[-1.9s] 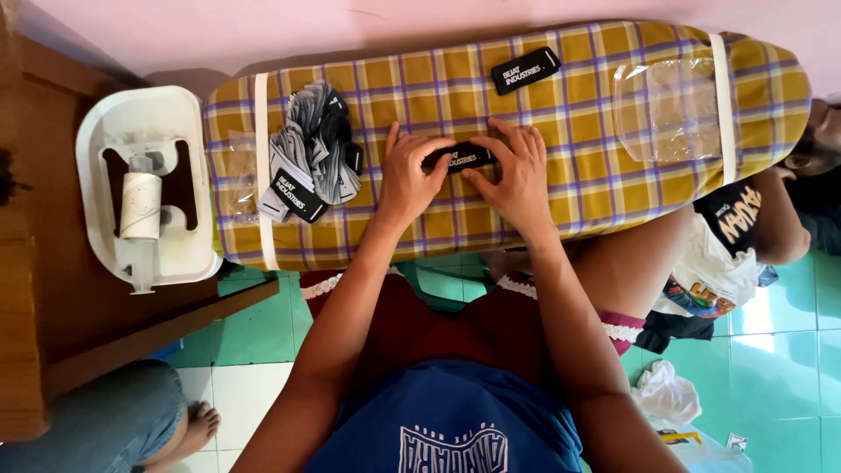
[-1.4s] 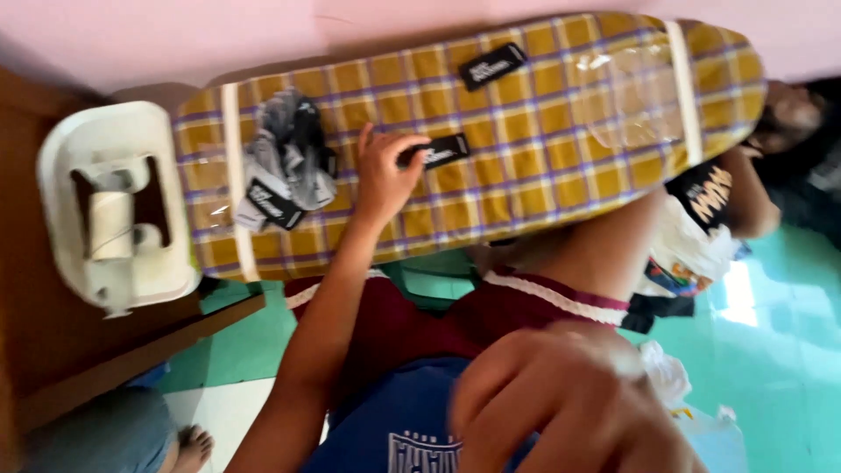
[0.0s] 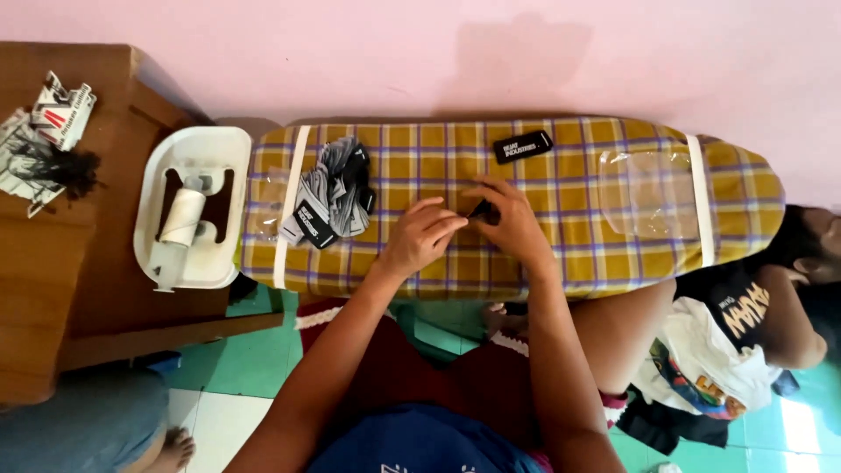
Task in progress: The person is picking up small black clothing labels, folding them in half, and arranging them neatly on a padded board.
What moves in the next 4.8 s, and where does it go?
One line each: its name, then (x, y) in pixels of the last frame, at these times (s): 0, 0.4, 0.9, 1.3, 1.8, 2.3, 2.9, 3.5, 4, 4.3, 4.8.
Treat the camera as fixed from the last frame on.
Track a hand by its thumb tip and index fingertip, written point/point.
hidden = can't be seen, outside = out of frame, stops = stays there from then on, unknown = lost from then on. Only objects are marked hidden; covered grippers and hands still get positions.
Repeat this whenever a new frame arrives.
black printed clothing label: (478, 212) (463, 207) (459, 203) (453, 206) (454, 202) (452, 202) (509, 191) (518, 190) stops
left hand: (459, 223)/(468, 223) (444, 204)/(451, 195) (447, 209)/(444, 208) (447, 208)/(443, 208) (437, 199)/(437, 192) (416, 195)/(419, 192) (432, 201)/(432, 201) (437, 206)/(440, 206) (439, 207)/(442, 207) (450, 211)/(448, 209) (534, 230)/(538, 194)
right hand: (474, 223)/(463, 195) (479, 204)/(481, 193) (437, 220)/(449, 187) (449, 224)/(471, 192) (444, 222)/(475, 180) (411, 236)/(433, 194) (462, 218)/(491, 183) (497, 209)/(558, 179) (477, 209)/(516, 177) (549, 206)/(559, 185) (550, 206)/(548, 193)

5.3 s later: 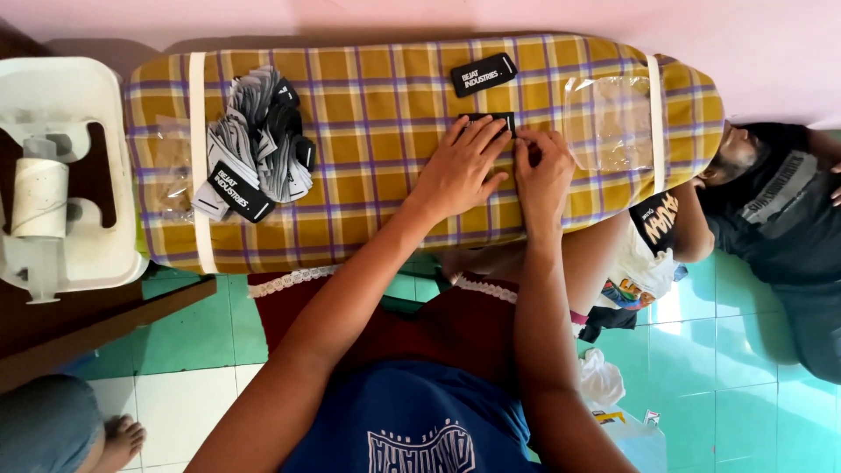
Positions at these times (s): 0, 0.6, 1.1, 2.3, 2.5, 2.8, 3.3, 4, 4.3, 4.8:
black printed clothing label: (240, 192) (240, 192) (240, 192) (380, 160) (393, 158) (386, 151) (380, 148) (400, 168) stops
black printed clothing label: hidden hidden hidden hidden hidden hidden (411, 162) (543, 127) stops
black printed clothing label: hidden hidden hidden hidden hidden hidden (415, 183) (581, 110) stops
left hand: (507, 174)/(510, 136) (505, 175)/(511, 136) (449, 181)/(461, 173) (387, 167)/(374, 180) (387, 155)/(378, 171) (387, 152)/(374, 164) (384, 155)/(369, 159) (392, 171)/(403, 139) (390, 171)/(408, 132) (404, 214)/(400, 180)
right hand: (519, 140)/(517, 135) (540, 134)/(537, 135) (515, 139)/(526, 123) (476, 168)/(481, 149) (411, 186)/(420, 152) (380, 202)/(409, 142) (423, 175)/(420, 165) (411, 175)/(422, 129) (407, 178)/(407, 140) (407, 171)/(416, 137)

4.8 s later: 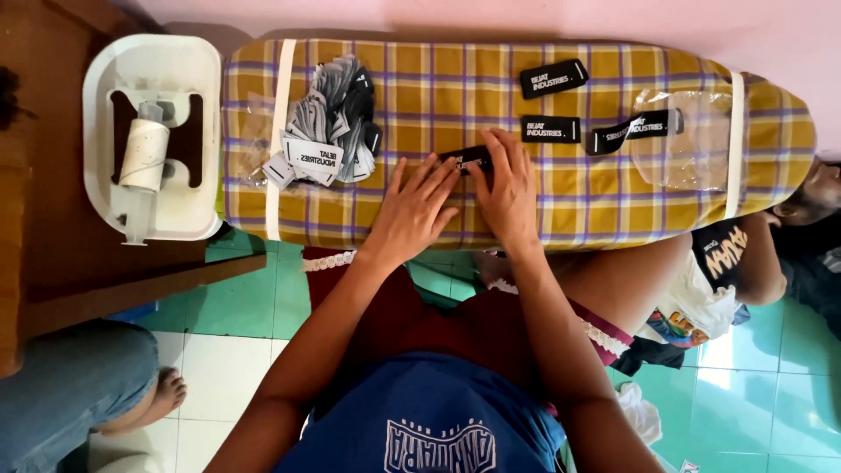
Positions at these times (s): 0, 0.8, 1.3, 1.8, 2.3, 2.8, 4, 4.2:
left hand: (459, 206)/(460, 172) (446, 202)/(454, 171) (451, 203)/(453, 176) (451, 201)/(455, 165) (447, 167)/(444, 159) (440, 171)/(438, 158) (442, 175)/(441, 155) (445, 180)/(447, 169)
right hand: (467, 165)/(481, 132) (455, 211)/(500, 155) (433, 220)/(483, 156) (452, 200)/(497, 151) (483, 178)/(490, 162) (489, 176)/(491, 153) (526, 176)/(570, 140) (570, 160)/(617, 129)

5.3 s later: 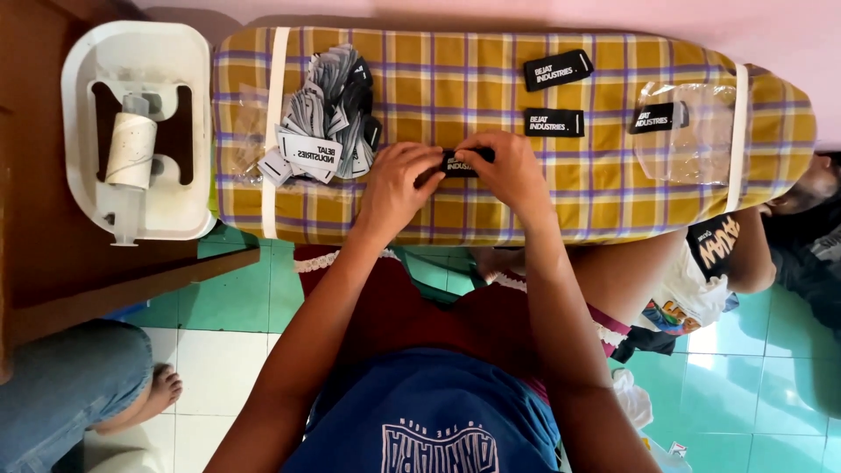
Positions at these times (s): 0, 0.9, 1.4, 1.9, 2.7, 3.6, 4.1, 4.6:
left hand: (444, 171)/(441, 160) (446, 170)/(446, 160) (446, 169)/(445, 154) (445, 172)/(447, 157) (444, 168)/(450, 154) (496, 204)/(468, 154) (480, 205)/(452, 151) (468, 202)/(453, 152)
right hand: (456, 155)/(457, 151) (452, 158)/(455, 149) (458, 164)/(486, 115) (449, 192)/(476, 151) (441, 199)/(470, 156) (465, 202)/(489, 155) (475, 205)/(485, 158) (467, 202)/(489, 155)

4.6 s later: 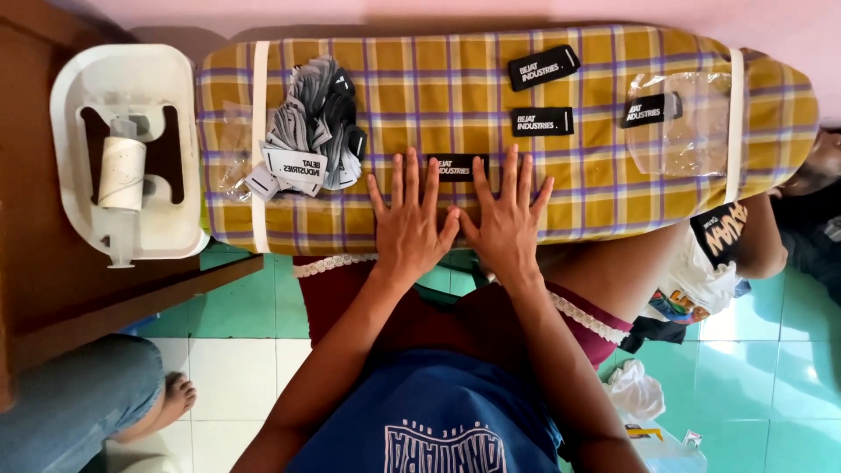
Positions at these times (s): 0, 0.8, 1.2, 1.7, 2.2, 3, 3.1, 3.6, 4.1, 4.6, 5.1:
black printed clothing label: (457, 167) (456, 166) (456, 167) (458, 167) (456, 168) (441, 169) (438, 168) (437, 169) (442, 171) hidden hidden
black printed clothing label: (649, 110) (649, 110) (649, 110) (649, 110) (638, 114) (456, 160) stops
left hand: (455, 209)/(437, 159) (485, 204)/(460, 152) (462, 205)/(433, 153) (464, 210)/(432, 154) (462, 211)/(433, 155) (457, 212)/(427, 155) stops
right hand: (455, 208)/(474, 160) (454, 208)/(484, 158) (459, 208)/(482, 158) (555, 150)/(613, 115) (574, 144)/(621, 124) (456, 163)/(449, 158) (456, 166)/(449, 158) (443, 180)/(439, 168) (458, 169)/(459, 161) (443, 175)/(441, 172) (446, 174)/(448, 168)

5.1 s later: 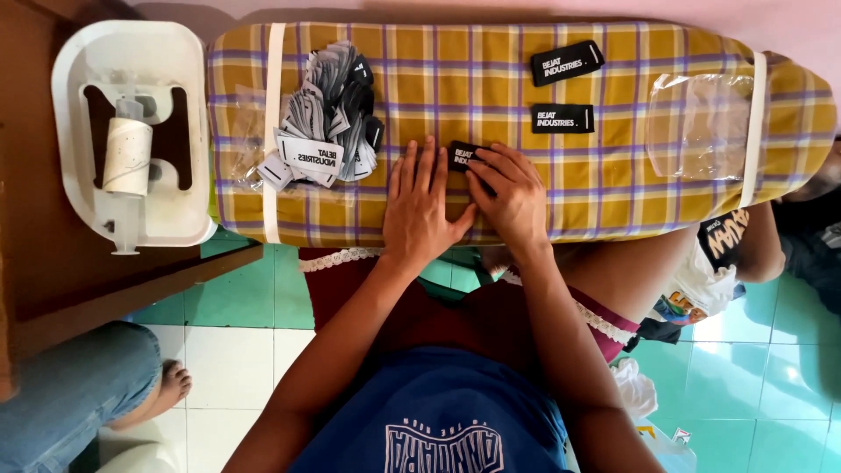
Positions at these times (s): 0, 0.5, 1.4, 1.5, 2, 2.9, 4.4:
black printed clothing label: (473, 158) (478, 161) (476, 164) (481, 163) (484, 164) (484, 166) (472, 179)
left hand: (473, 207)/(446, 150) (476, 203)/(447, 153) (473, 204)/(466, 150) (473, 202)/(467, 149) (475, 205)/(465, 149) (481, 191)/(480, 146) (450, 198)/(451, 196)
right hand: (466, 168)/(469, 163) (488, 160)/(492, 159) (473, 180)/(478, 146) (470, 185)/(487, 148) (482, 200)/(522, 157) (485, 201)/(497, 161) (488, 183)/(473, 185)

